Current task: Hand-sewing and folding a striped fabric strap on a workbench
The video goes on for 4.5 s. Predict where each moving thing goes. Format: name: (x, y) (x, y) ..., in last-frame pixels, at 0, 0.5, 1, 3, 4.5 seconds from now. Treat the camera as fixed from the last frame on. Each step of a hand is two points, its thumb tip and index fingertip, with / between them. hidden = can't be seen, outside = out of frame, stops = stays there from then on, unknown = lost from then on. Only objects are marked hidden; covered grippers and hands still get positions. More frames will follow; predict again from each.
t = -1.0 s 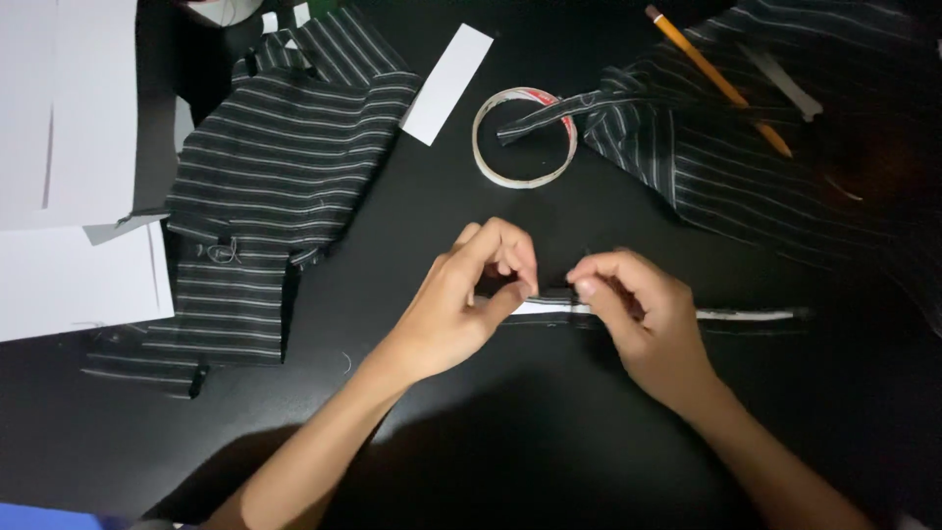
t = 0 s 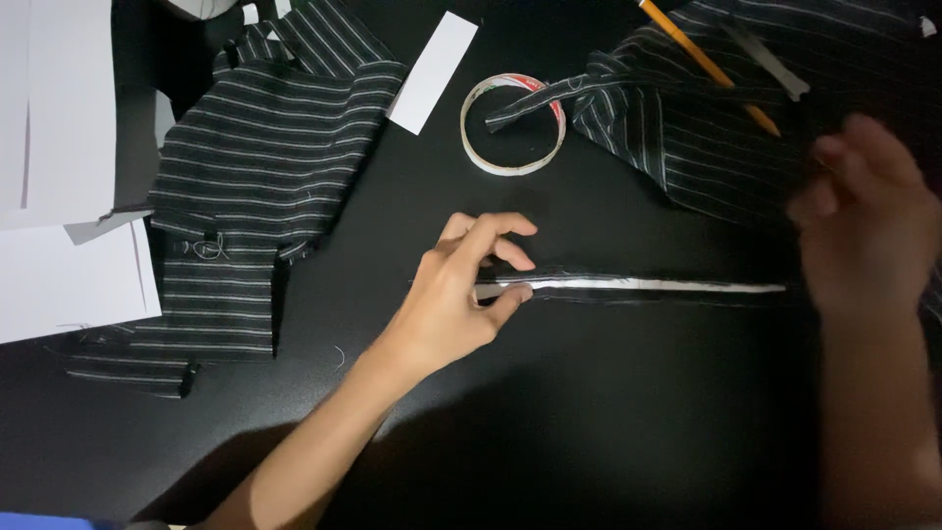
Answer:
dark fabric strap with white inner strip: (601, 287) (590, 281) (589, 280) (590, 321) (598, 302)
left hand: (524, 294)/(532, 236) (525, 289)/(528, 246) (538, 293)/(544, 259) (523, 316)/(510, 337) (526, 304)/(521, 319)

